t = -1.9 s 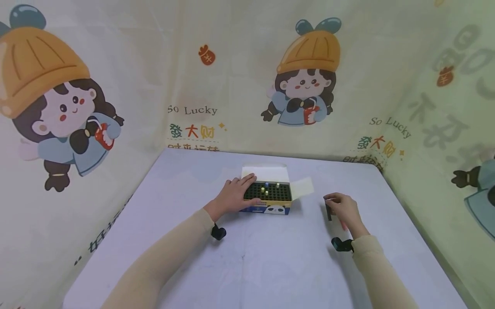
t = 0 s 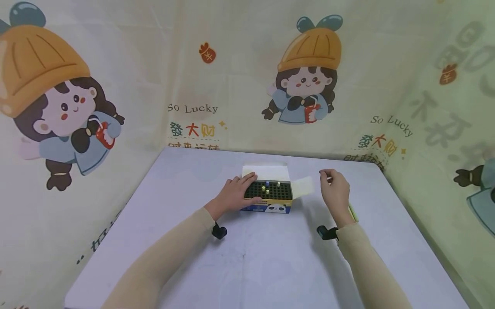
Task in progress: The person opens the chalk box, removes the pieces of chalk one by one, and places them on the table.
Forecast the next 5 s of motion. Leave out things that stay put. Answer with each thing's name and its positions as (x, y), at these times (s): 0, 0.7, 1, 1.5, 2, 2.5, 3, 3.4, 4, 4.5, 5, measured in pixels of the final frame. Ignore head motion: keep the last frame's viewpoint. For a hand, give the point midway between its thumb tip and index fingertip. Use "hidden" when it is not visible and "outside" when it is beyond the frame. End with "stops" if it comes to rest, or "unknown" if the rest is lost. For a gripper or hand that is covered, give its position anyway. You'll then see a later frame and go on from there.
pale whitish-green chalk: (278, 184) (278, 184) (278, 184) (278, 184) (279, 183) (279, 183) (279, 181) (279, 181) (280, 181) (281, 179) (291, 182)
right hand: (323, 174) (279, 181) (277, 185) (278, 186) (278, 186) (277, 184) (277, 181) (278, 180) (281, 176) (285, 174) (299, 172)

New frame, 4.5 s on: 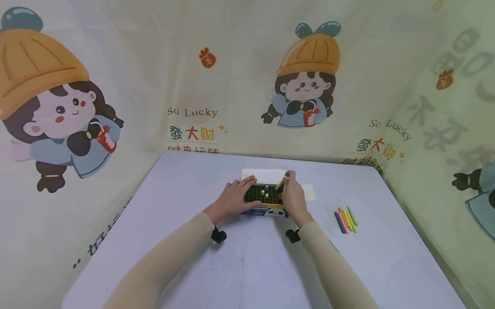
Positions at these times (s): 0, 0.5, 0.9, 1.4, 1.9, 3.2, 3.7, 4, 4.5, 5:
pale whitish-green chalk: (281, 184) (291, 186) (308, 197) (323, 205) hidden (336, 223) stops
right hand: (284, 178) (299, 176) (314, 185) (325, 204) (330, 213) (325, 181) (287, 177) (275, 182) (268, 195) (266, 198)

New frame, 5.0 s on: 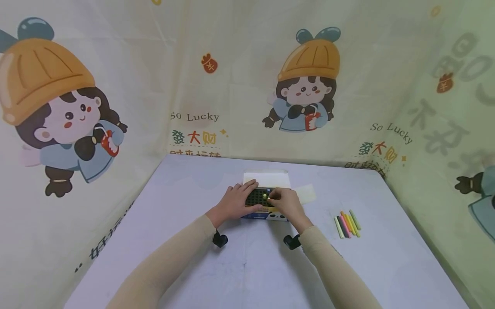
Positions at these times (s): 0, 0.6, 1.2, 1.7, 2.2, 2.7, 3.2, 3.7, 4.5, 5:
light yellow chalk: (268, 198) (268, 198) (269, 198) (269, 197) (270, 196) (271, 196) (274, 194) (286, 195) (310, 200) hidden
right hand: (268, 202) (269, 200) (269, 199) (270, 196) (271, 193) (273, 190) (278, 183) (288, 182) (314, 188) (325, 202)

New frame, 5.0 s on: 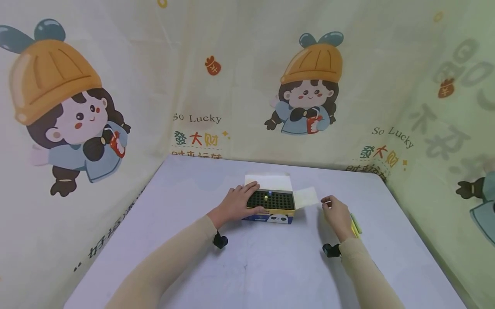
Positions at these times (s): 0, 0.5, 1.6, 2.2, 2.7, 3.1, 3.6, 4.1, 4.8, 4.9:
right hand: (326, 204) (333, 214) (334, 220) (334, 217) (329, 193) (311, 179) (285, 186) (276, 193) (269, 196) (269, 196)

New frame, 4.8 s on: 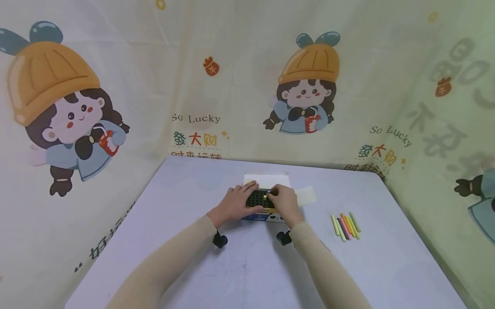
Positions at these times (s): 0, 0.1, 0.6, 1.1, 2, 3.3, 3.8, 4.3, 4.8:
blue chalk: (269, 192) (269, 192) (269, 192) (270, 191) (272, 189) (304, 184) (318, 193) (326, 204) (328, 212)
right hand: (268, 195) (268, 195) (269, 193) (271, 191) (274, 184) (304, 177) (320, 190) (329, 204) (332, 213)

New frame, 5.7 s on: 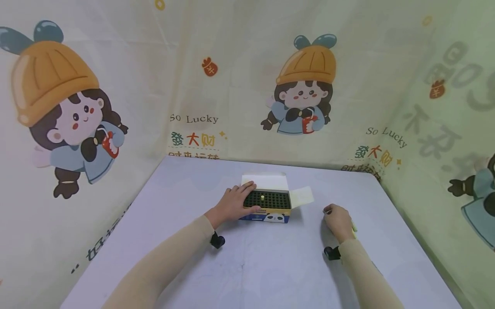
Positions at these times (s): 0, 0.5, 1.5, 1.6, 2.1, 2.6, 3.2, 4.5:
right hand: (330, 216) (333, 204) (287, 175) (281, 178) (262, 196) (261, 200) (261, 199) (268, 183)

